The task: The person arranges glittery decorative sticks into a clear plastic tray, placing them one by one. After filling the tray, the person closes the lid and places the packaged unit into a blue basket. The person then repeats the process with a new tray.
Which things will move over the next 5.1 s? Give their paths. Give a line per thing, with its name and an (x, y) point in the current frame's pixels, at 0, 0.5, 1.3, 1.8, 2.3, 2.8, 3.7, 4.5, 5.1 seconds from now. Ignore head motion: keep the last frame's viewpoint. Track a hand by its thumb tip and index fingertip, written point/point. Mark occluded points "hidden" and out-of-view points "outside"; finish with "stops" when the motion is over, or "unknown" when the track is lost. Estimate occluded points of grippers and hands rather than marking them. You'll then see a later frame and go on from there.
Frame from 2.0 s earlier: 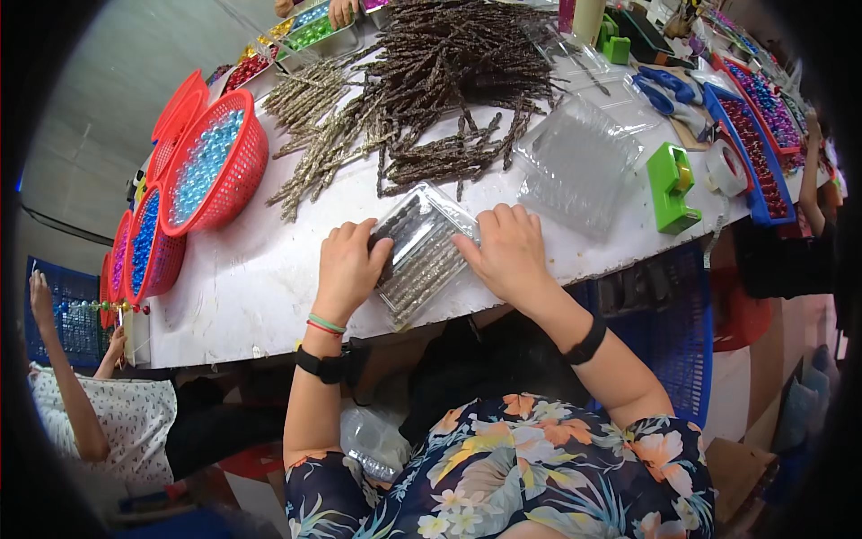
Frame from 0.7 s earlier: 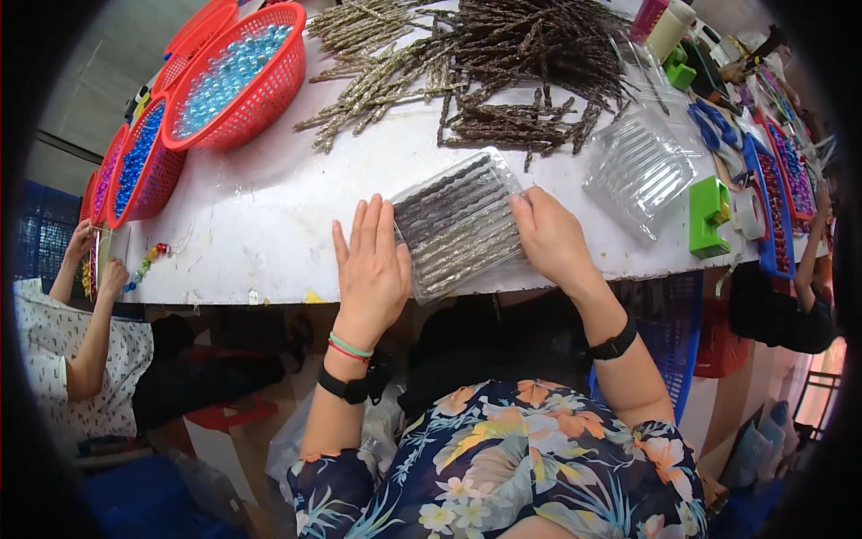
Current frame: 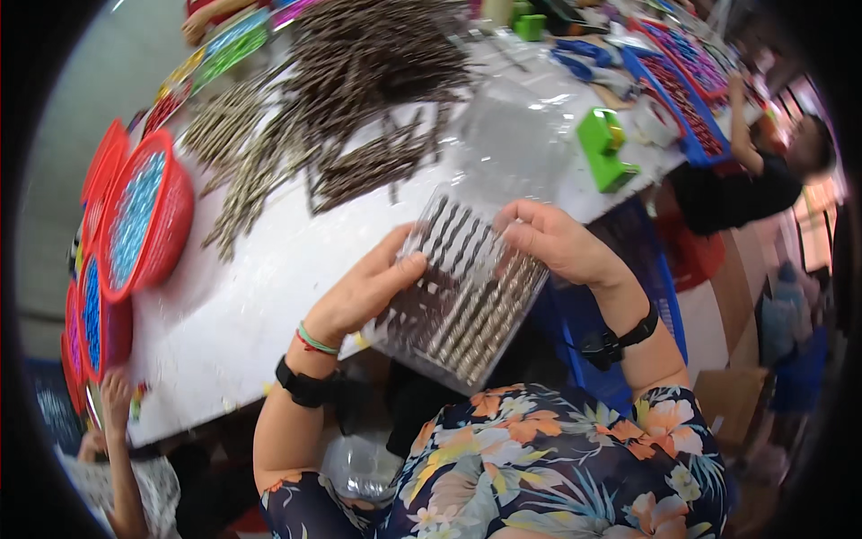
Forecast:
clear plastic box filled with glitter sticks: (455, 294) (587, 287) (614, 263) (611, 262) (607, 262) (613, 259) (620, 300) (597, 315) (606, 332)
strip of clear tape: hidden hidden hidden hidden hidden hidden (620, 215) (600, 247) (603, 307)
left hand: (427, 259)/(434, 235) (575, 256)/(579, 233) (593, 235)/(593, 213) (595, 230)/(595, 211) (592, 229)/(594, 209) (598, 232)/(595, 211) (609, 281)/(604, 246) (590, 302)/(587, 271) (583, 342)/(618, 328)
right hand: (502, 232)/(493, 238) (644, 176)/(636, 176) (646, 311)/(633, 314) (614, 363)/(601, 363) (596, 300)/(613, 272) (647, 229)/(638, 230) (627, 186)/(620, 183) (601, 223)/(602, 224) (612, 318)/(609, 301)

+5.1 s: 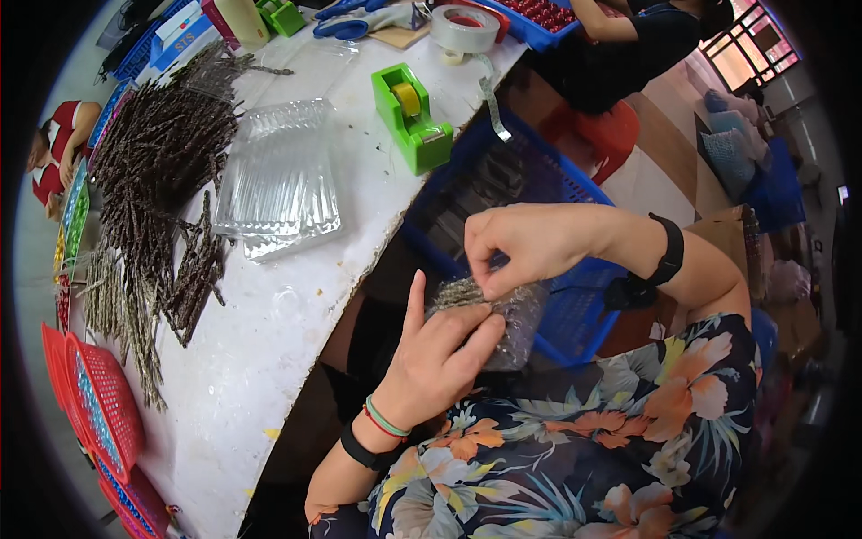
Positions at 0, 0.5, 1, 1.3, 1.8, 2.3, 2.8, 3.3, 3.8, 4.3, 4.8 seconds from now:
clear plastic box filled with glitter sticks: (492, 321) (503, 385) (508, 407) (502, 400) (482, 390) (512, 369) (470, 278) (484, 232) (448, 238) hidden hidden
left hand: (470, 344)/(496, 320) (516, 437)/(543, 449) (521, 451)/(554, 471) (512, 446)/(543, 466) (483, 432)/(496, 431) (464, 388)/(479, 366) (430, 278)/(412, 258) (441, 318)/(424, 286) (295, 372)/(262, 358) (310, 373)/(273, 355) (323, 357)/(293, 340)
right hand: (494, 299)/(486, 276) (460, 287)/(457, 290) (455, 350)/(446, 345) (498, 370)/(486, 359) (604, 261)/(498, 257) (536, 381)/(472, 324) (510, 294)/(479, 294) (503, 245)/(493, 242) (449, 256)/(453, 255) (447, 246)/(446, 238) (449, 237)/(443, 223)

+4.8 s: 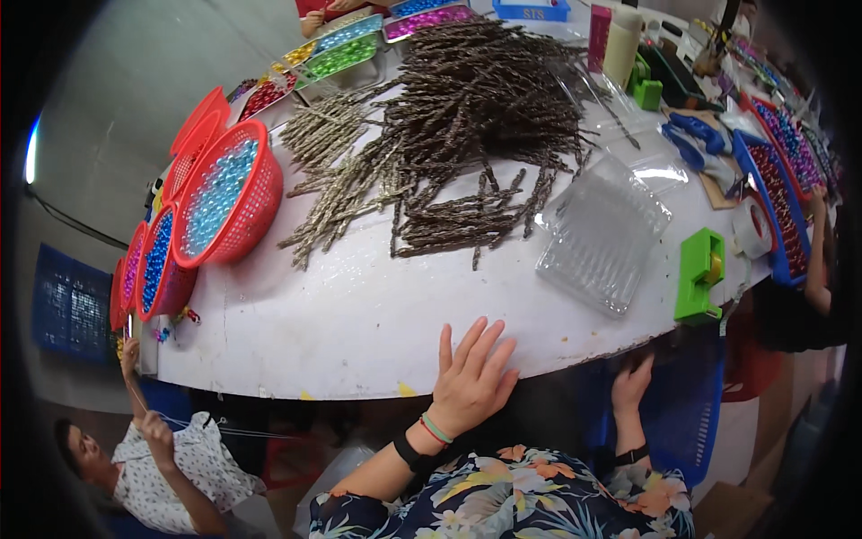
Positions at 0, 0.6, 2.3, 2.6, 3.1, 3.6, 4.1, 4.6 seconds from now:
clear ridged plastic tray: hidden (601, 217) (444, 284) (433, 296) (438, 298) (391, 285) (396, 283) (385, 314)
clear ridged plastic tray: hidden (595, 210) (441, 271) (429, 283) (438, 287) (390, 276) (406, 275) (491, 245)
clear ridged plastic tray: hidden (603, 216) (444, 284) (433, 296) (441, 298) (392, 287) (397, 281) (388, 312)
left hand: (507, 369)/(507, 341) (435, 368)/(426, 334) outside/(612, 536) (591, 535)/(619, 521) (613, 533)/(624, 524) (595, 423)/(599, 410) (447, 357)/(451, 355) (381, 363)/(389, 375)
right hand: (627, 358)/(632, 345) (562, 256)/(572, 249) (410, 383)/(429, 352) (407, 391)/(426, 354) (412, 394)/(434, 327) (424, 365)/(437, 327) (445, 348)/(448, 292) (566, 256)/(584, 203)

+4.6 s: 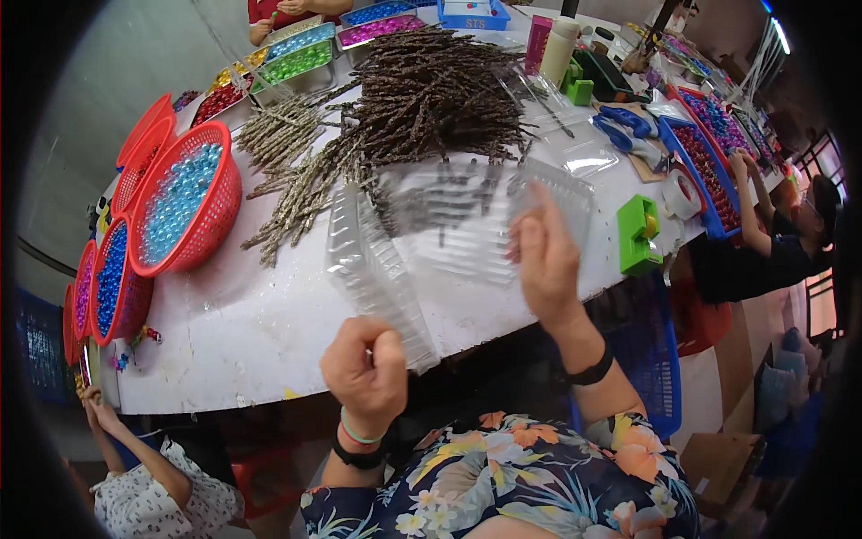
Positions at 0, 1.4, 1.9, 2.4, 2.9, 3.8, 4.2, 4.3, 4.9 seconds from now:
clear ridged plastic tray: (380, 280) (411, 288) (391, 291) (384, 291) (375, 290) (414, 318) (421, 319) stops
clear ridged plastic tray: (455, 222) (548, 215) (548, 215) (548, 215) (548, 215) hidden hidden hidden hidden
clear ridged plastic tray: (382, 278) (419, 281) (394, 285) (382, 287) (474, 174) (546, 193) (563, 212) stops
left hand: (380, 327)/(389, 339) (434, 339)/(446, 331) (421, 335)/(423, 340) (427, 331)/(430, 327) (327, 360)/(340, 376) (348, 340)/(357, 351) (392, 367)/(371, 335) (415, 373)/(395, 337) (431, 375)/(419, 352)
right hand: (527, 218)/(537, 176) (449, 344)/(440, 315) (436, 360)/(431, 288) (440, 334)/(430, 284) (562, 218)/(554, 187) (525, 247)/(519, 226) (518, 221)/(508, 212) (520, 194)/(509, 184) (520, 174)/(508, 169)

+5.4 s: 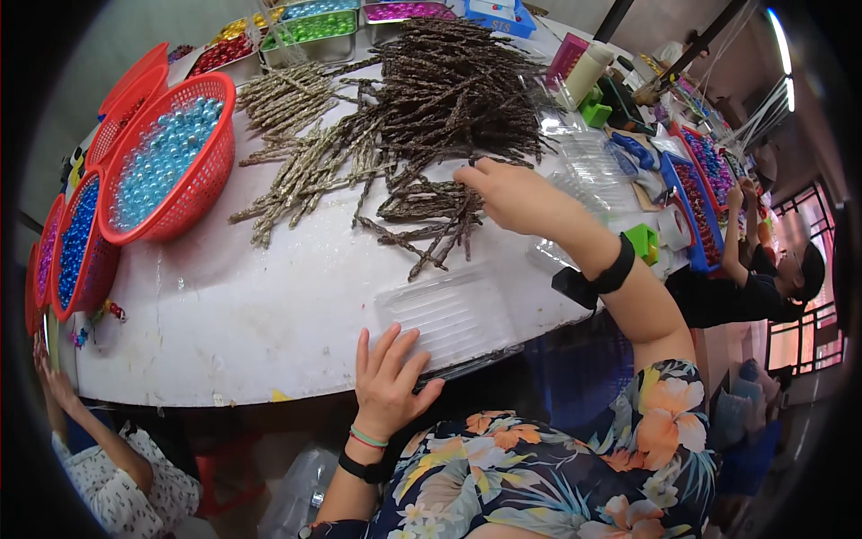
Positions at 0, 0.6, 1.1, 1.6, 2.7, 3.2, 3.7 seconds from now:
dark brown twisted glitter stick: hidden (442, 219) (466, 280) (453, 293) (441, 294) stops
dark brown twisted glitter stick: (401, 243) (409, 307) (409, 307) (409, 307) (409, 307) (450, 287) (448, 308)
left hand: (436, 378)/(425, 359) (453, 390)/(426, 363) stops
right hand: (487, 195)/(471, 186) (500, 209)/(493, 202) (475, 281)/(470, 260) (491, 286)/(490, 281) (457, 307)/(458, 298) (502, 298)/(492, 291) (491, 297)/(487, 292)

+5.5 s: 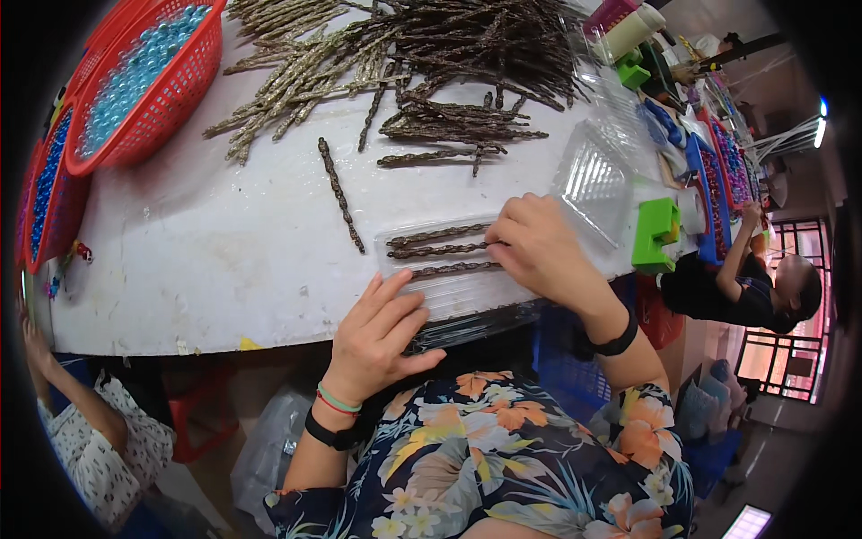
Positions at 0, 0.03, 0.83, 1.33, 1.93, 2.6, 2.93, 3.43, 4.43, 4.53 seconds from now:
dark brown twisted glitter stick: (455, 268) (455, 268) (456, 263) (445, 255) stops
dark brown twisted glitter stick: (341, 195) (341, 195) (341, 195) (341, 195) (327, 174) (445, 260) stops
dark brown twisted glitter stick: hidden hidden hidden hidden hidden (489, 134) (489, 134) (544, 128) (450, 271) (449, 271)
right hand: (496, 248)/(497, 243) (498, 246)/(499, 241) (504, 262)/(508, 252) (482, 251)/(487, 247) (347, 190)/(367, 180) (480, 263)/(487, 254) (479, 230)/(481, 220) (591, 122)/(586, 102) (505, 254)/(508, 250) (503, 236)/(508, 233)

